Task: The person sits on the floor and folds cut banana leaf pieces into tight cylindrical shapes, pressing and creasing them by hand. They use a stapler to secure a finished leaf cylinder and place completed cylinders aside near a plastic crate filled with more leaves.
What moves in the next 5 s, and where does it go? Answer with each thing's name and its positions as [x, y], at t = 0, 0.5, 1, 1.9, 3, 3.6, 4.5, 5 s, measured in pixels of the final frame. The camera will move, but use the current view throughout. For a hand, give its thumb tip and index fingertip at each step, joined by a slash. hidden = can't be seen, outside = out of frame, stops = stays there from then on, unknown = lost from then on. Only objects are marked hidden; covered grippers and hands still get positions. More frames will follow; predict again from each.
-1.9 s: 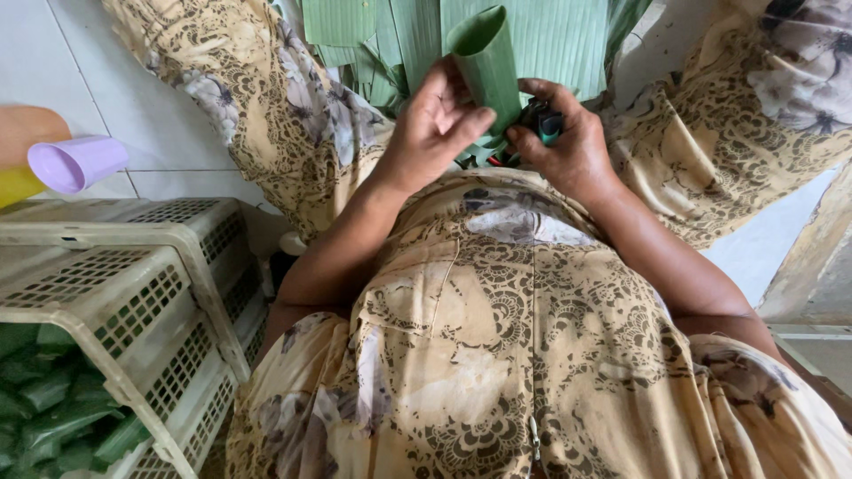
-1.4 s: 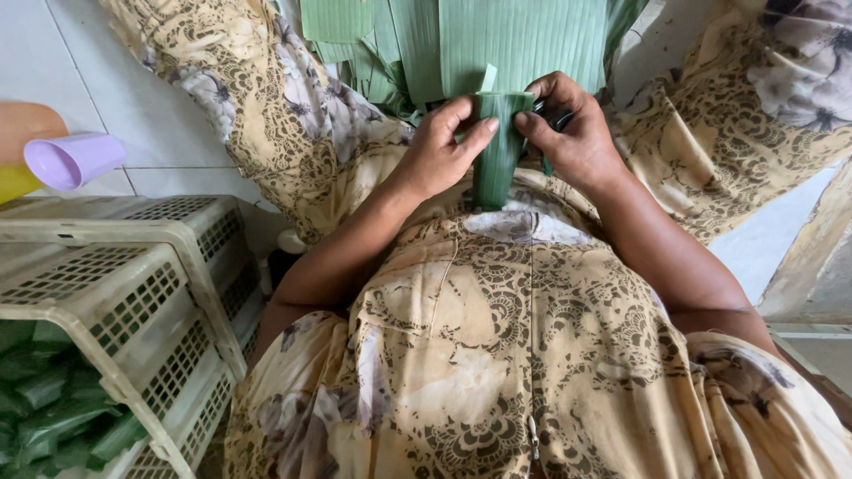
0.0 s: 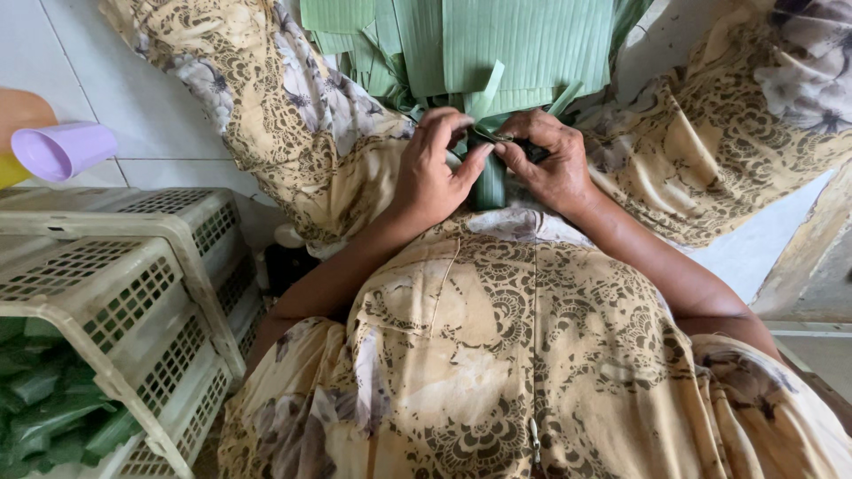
folded banana leaf tube: [487, 170] [489, 173] [478, 148] [469, 174] hidden hidden hidden hidden
small teal and black stapler: [532, 149] [536, 150] [520, 163] [499, 145] [532, 104] [539, 96] [476, 1] outside
left hand: [485, 147]/[467, 118] [493, 145]/[483, 138] [468, 101]/[484, 113] [485, 131]/[477, 130] [172, 123]/[124, 95] outside outside outside
right hand: [498, 148]/[501, 135] [504, 142]/[509, 130] [514, 124]/[505, 110] [486, 166]/[505, 130] [512, 111]/[527, 84] [517, 101]/[524, 72] [444, 13]/[466, 13] outside

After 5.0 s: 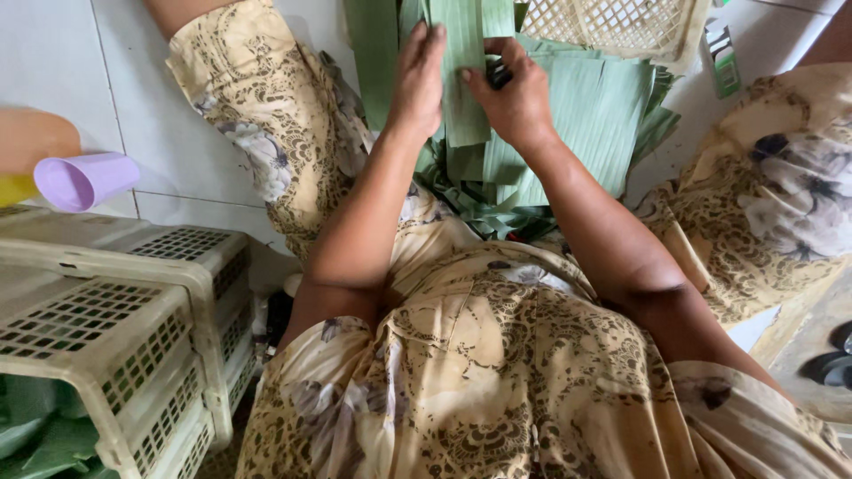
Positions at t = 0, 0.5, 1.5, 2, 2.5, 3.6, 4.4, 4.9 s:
small teal and black stapler: [498, 75] [526, 72] [475, 99] [511, 47] outside hidden [570, 160] [596, 114]
narrow banana leaf strip: [463, 73] [462, 61] [458, 22] [448, 65] [457, 74] [521, 79] [517, 139] [556, 114]
torn banana leaf offcut: [498, 21] [489, 49] [522, 45] stops
short green leaf roll: hidden hidden hidden hidden outside [519, 128] [508, 140] [554, 110]
left hand: [439, 14]/[457, 4] [426, 30]/outside [449, 35]/[443, 59] [442, 45]/[448, 37] [442, 40]/[453, 39] [503, 102]/[512, 86] [515, 149]/[513, 131] [503, 87]/[491, 49]
right hand: [470, 69]/[486, 46] [511, 65]/[515, 42] [458, 88]/[458, 51] unknown

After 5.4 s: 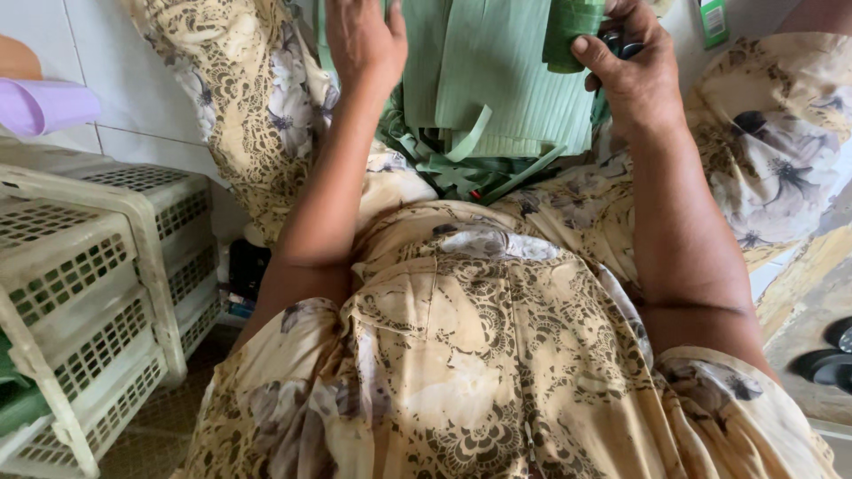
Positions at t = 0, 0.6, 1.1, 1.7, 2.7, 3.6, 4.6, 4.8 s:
small teal and black stapler: [618, 48] [576, 68] [556, 85] [513, 132] [551, 91] [520, 105] [525, 157] [524, 162]
narrow banana leaf strip: [572, 36] [524, 53] [501, 67] [471, 86] hidden hidden hidden hidden
short green leaf roll: [572, 32] [524, 48] [501, 64] [471, 83] hidden hidden hidden hidden
wide banana leaf wrapper: hidden [469, 71] [503, 88] [468, 138] [498, 94] [487, 84] [484, 163] [480, 173]
left hand: outside [459, 59]/[476, 37] [508, 88]/[509, 46] [438, 55]/[500, 69] [497, 102]/[499, 81] [499, 96]/[490, 40] [489, 101]/[491, 96] [480, 117]/[487, 112]
right hand: [578, 43]/[594, 18] [538, 58]/[549, 40] [513, 84]/[522, 65] [494, 89]/[484, 62] [503, 93]/[503, 68] [480, 118]/[507, 76] [502, 106]/[503, 110] [501, 109]/[508, 114]

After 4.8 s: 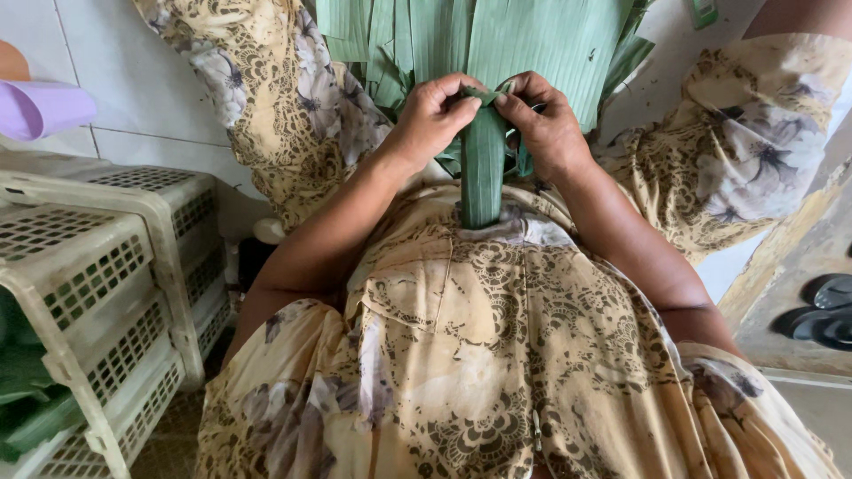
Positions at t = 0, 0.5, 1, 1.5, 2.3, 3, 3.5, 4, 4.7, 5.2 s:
small teal and black stapler: [524, 146] [531, 124] [536, 130] [545, 116] [509, 156] [495, 156] [558, 121] [559, 157] [543, 175] [536, 178]
wide banana leaf wrapper: [482, 160] [484, 162] [487, 163] [487, 158] [450, 182] [440, 181] [470, 126] [500, 138] [493, 184] [490, 183]
left hand: [480, 105]/[486, 99] [481, 108]/[486, 104] [484, 106]/[488, 102] [480, 93]/[499, 111] [485, 132]/[479, 132] [481, 133]/[474, 136] [436, 62]/[483, 68] [506, 151]/[502, 98] [486, 161]/[497, 153] [489, 157]/[490, 153]
right hand: [501, 95]/[507, 100] [498, 116]/[505, 107] [503, 121]/[505, 114] [511, 100]/[516, 105] [484, 177]/[503, 127] [479, 167]/[502, 139] [532, 118]/[542, 80] [523, 146]/[531, 136] [519, 149]/[520, 146] [506, 168]/[510, 165]

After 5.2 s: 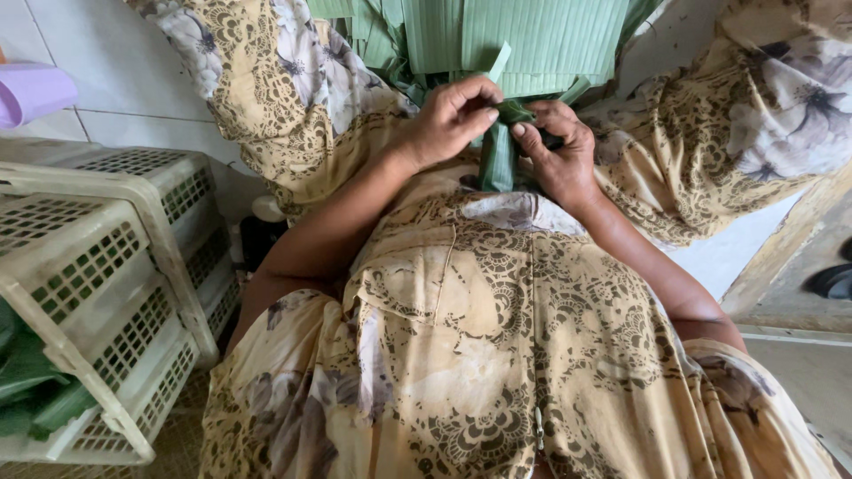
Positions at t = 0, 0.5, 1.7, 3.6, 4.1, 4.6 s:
small teal and black stapler: [549, 138] [548, 137] [513, 125] [562, 35] [564, 56] [563, 20]
wide banana leaf wrapper: [499, 146] [501, 154] [465, 145] hidden hidden hidden
left hand: [497, 118]/[498, 114] [507, 121]/[495, 121] [482, 95]/[481, 95] outside outside outside
right hand: [515, 130]/[520, 125] [521, 126]/[526, 123] [489, 147]/[506, 92] [562, 28]/[552, 28] [577, 32]/[561, 24] [536, 3]/[535, 1]

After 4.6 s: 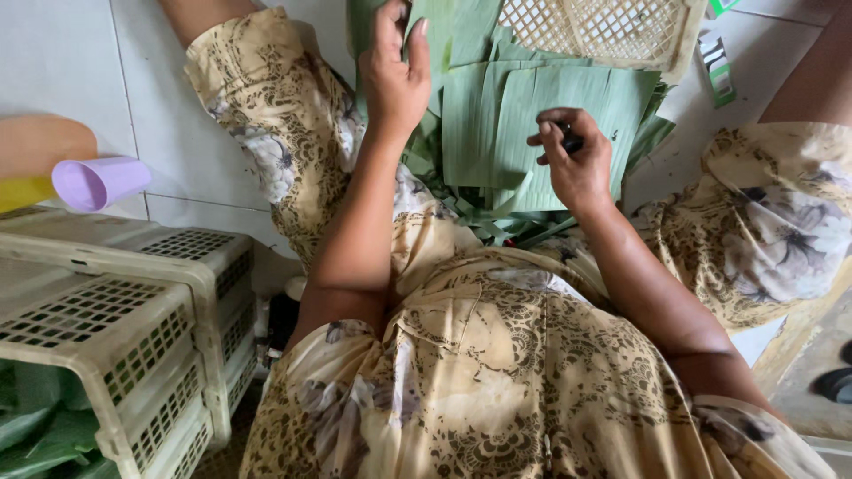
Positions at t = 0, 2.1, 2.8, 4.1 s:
small teal and black stapler: [568, 138] hidden hidden [546, 123]
narrow pale banana leaf strip: hidden [467, 92] [498, 126] [488, 97]
left hand: [424, 26]/[414, 14] [457, 68]/[474, 56] [494, 59]/[503, 56] [501, 70]/[510, 63]

